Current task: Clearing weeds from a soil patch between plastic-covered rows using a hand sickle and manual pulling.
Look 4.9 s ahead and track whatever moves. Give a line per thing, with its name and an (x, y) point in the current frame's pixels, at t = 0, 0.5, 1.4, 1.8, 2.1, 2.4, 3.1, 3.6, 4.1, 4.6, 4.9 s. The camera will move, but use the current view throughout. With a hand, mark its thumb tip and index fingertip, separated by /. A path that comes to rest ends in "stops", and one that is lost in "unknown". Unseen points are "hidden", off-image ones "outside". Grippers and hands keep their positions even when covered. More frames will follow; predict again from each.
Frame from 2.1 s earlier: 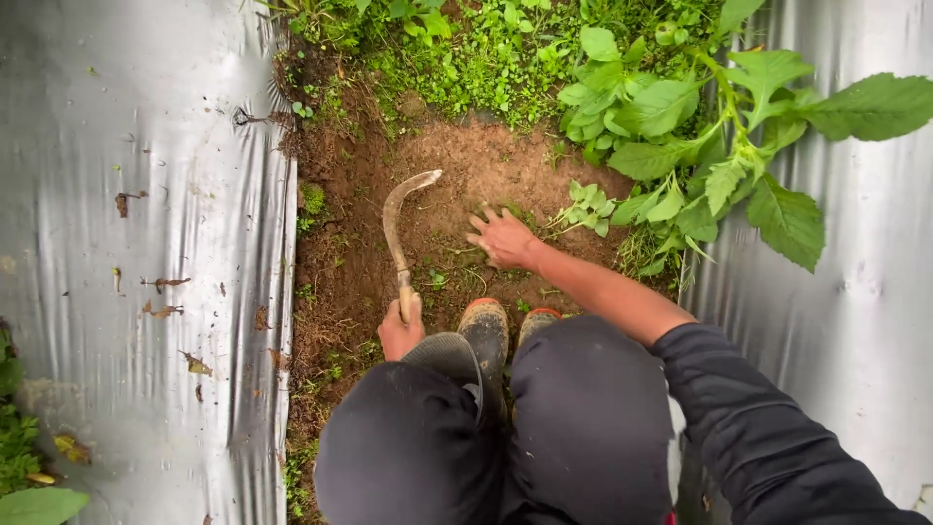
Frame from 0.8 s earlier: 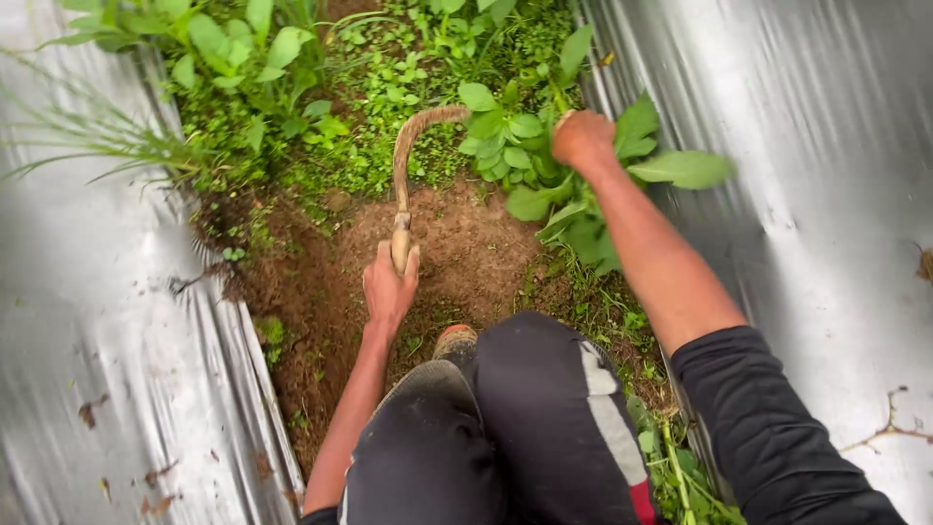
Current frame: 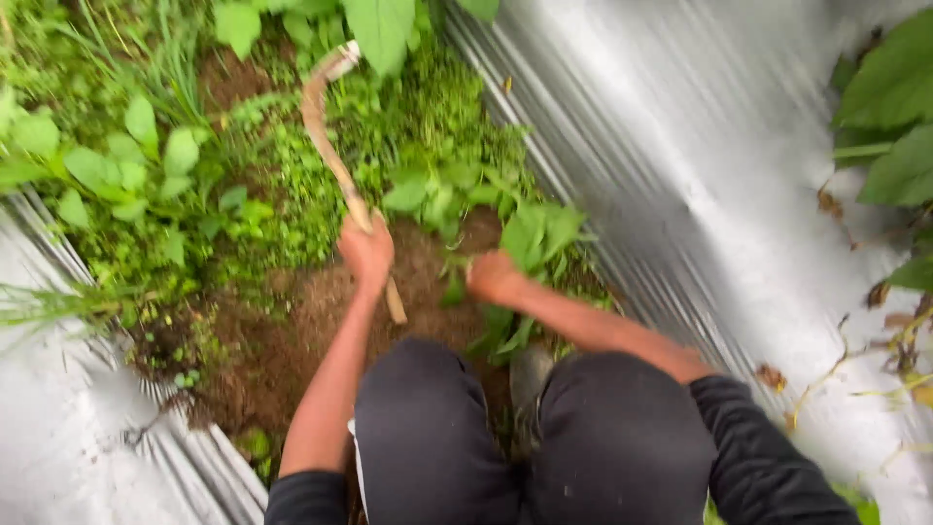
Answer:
hand sickle: (347, 190) (376, 280) (371, 241) (387, 244) (362, 251) (408, 260) (435, 274) (451, 286) (450, 281) (383, 266) (391, 293)
large broad-leaved weed: (525, 270) (609, 314) (619, 344) stops
left hand: (377, 210)/(367, 212) (388, 301)/(379, 310) (412, 262)/(392, 267) (422, 275)/(408, 280) (404, 273)/(393, 283) (419, 285)/(407, 293) (441, 299)/(426, 307) (443, 305)/(422, 311) (447, 306)/(428, 311) (402, 293)/(384, 302) (404, 315)/(389, 328)
right hand: (480, 274)/(488, 281) (556, 294)/(567, 298) (524, 292)/(516, 272) (525, 293)/(516, 274) (526, 296)/(514, 273) (530, 297)/(517, 274) (547, 297)/(546, 302) (548, 304)/(552, 308) (556, 315)/(557, 313) stops

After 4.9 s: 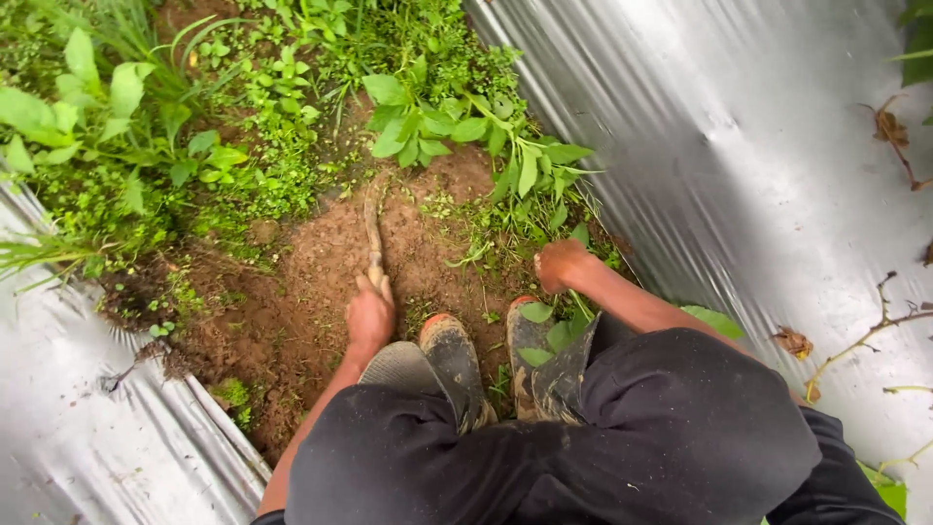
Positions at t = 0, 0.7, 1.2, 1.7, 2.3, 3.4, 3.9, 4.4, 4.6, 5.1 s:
hand sickle: (375, 251) (391, 244) (350, 235) (389, 233) (339, 230) (325, 261) (355, 286) (391, 245) (395, 232) (365, 258)
weed stalk with narrow leaves: (532, 155) (532, 155) (561, 105) (537, 100) (538, 92) stops
left hand: (387, 275)/(374, 287) (405, 268)/(394, 279) (374, 257)/(376, 263) (391, 258)/(384, 253) (363, 248)/(366, 256) (350, 277)/(351, 286) (350, 292)/(353, 299) (388, 271)/(383, 279) (404, 254)/(414, 267) (381, 280)/(369, 285)
right hand: (554, 278)/(559, 275) (546, 276)/(552, 274) (519, 141)/(485, 103) (523, 78)/(509, 7) (529, 74)/(513, 9) (527, 80)/(517, 16) (527, 79)/(518, 16) (529, 84)/(519, 21) (527, 82)/(515, 18) (509, 69)/(504, 6)

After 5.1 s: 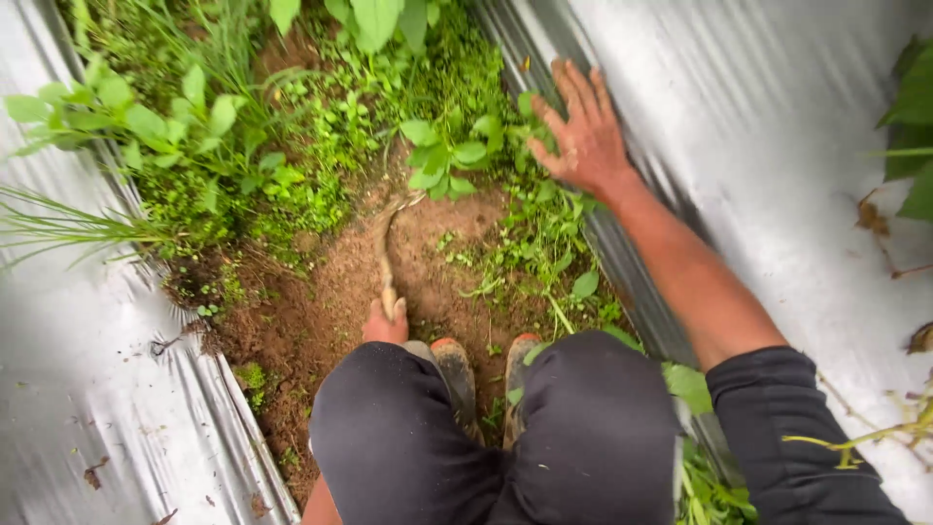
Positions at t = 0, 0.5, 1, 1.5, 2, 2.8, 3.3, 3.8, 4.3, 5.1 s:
hand sickle: (386, 280) (338, 260) (361, 237) (370, 226) (371, 178) (388, 192) (371, 202) (387, 181) (403, 187) (412, 205)
weed stalk with narrow leaves: (532, 146) hidden hidden hidden (548, 177) (560, 207) (546, 199) (556, 197) (553, 245) (569, 230)
small leafy weed: (448, 156) (448, 156) (448, 156) (448, 156) (448, 156) (450, 192) (423, 181) (435, 182) (434, 179) (428, 140)
left hand: (397, 302)/(386, 305) (360, 291)/(350, 303) (377, 262)/(377, 275) (389, 245)/(389, 251) (370, 201)/(366, 204) (371, 208)/(368, 203) (385, 233)/(382, 232) (394, 207)/(389, 215) (400, 219)/(397, 216) (409, 232)/(402, 231)
right hand: (525, 138)/(527, 90) (459, 117)/(473, 101) (463, 142)/(477, 104) (410, 105)/(456, 64) (477, 144)/(494, 135) (485, 193)/(501, 192) (477, 243)/(493, 236) (515, 181)/(530, 169) (491, 253)/(509, 252) (539, 218)/(553, 216)

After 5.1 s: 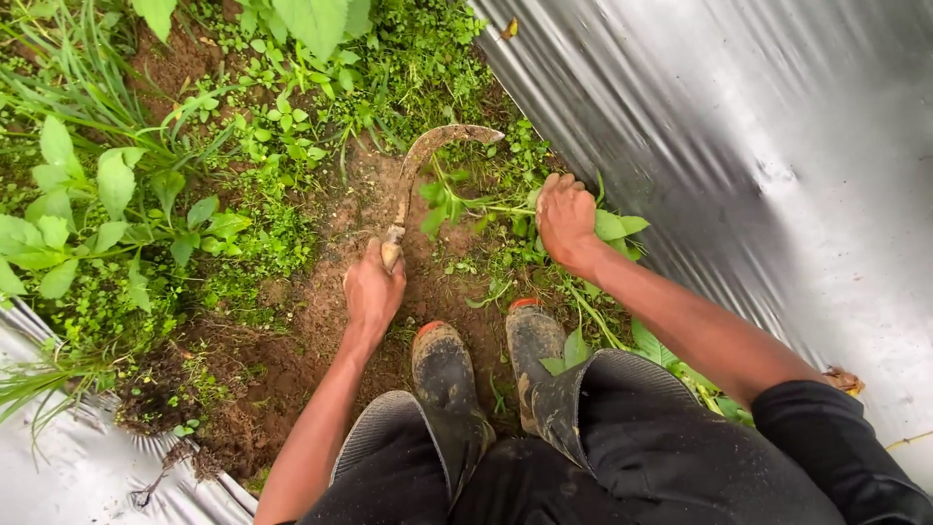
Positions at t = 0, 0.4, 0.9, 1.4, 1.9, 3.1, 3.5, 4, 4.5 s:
hand sickle: (397, 227) (418, 217) (439, 251) (412, 233) (411, 231) (451, 250) (453, 251) (447, 256) (446, 257)
weed stalk with narrow leaves: (590, 223) (593, 244) (580, 291) (606, 234) (589, 293) (574, 307) (573, 306) (574, 302) (613, 285)
small leafy weed: (442, 201) (442, 201) (442, 201) (442, 201) (432, 203) (411, 186) stops
left hand: (403, 261)/(391, 260) (412, 247)/(408, 248) (421, 271)/(420, 265) (411, 265)/(405, 261) (430, 265)/(423, 260) (458, 289)/(448, 281) stops
right hand: (545, 208)/(560, 202) (550, 207)/(543, 230) (520, 268)/(522, 298) (561, 213)/(551, 205) (540, 288)/(540, 305) (503, 344)/(500, 322) (502, 348)/(503, 327) (517, 325)/(526, 310) (581, 243)/(586, 240)

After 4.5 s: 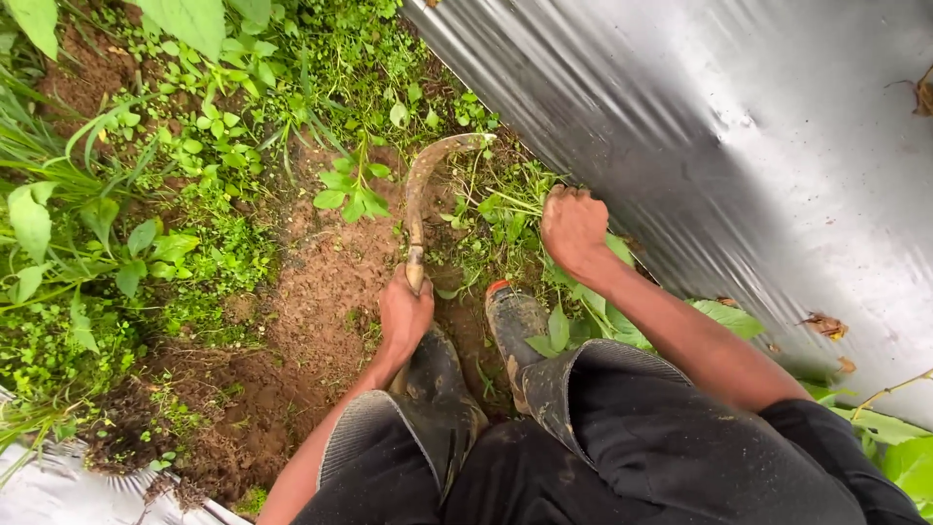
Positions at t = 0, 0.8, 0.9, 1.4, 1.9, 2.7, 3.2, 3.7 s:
hand sickle: (415, 248) (439, 248) (415, 240) (282, 236) (322, 269) (329, 231) (369, 240) (366, 234)
weed stalk with narrow leaves: (590, 255) (591, 302) (593, 301) (570, 281) stops
small leafy weed: (353, 187) (353, 187) (353, 187) (318, 169) (321, 177) (412, 83) (464, 216) (388, 235)
left hand: (431, 286)/(423, 279) (432, 286)/(426, 278) (427, 282)/(417, 273) (311, 249)/(315, 261) (352, 280)/(354, 292) (362, 246)/(358, 258) (385, 262)/(378, 276) (378, 254)/(373, 265)
right hand: (555, 214)/(560, 210) (556, 294)/(562, 301) (553, 293)/(560, 300) (522, 251)/(550, 219) (377, 224)/(363, 203) (418, 134)/(424, 144) (482, 268)/(498, 265) (419, 322)/(400, 309)

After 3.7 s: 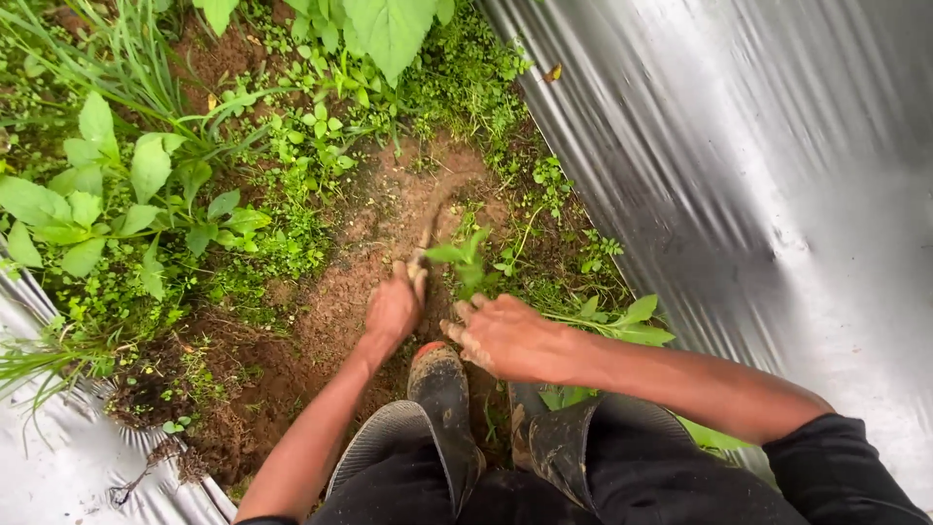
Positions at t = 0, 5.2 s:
small leafy weed: (464, 260) (444, 223)
left hand: (428, 274)/(416, 283) (444, 281)/(444, 272)

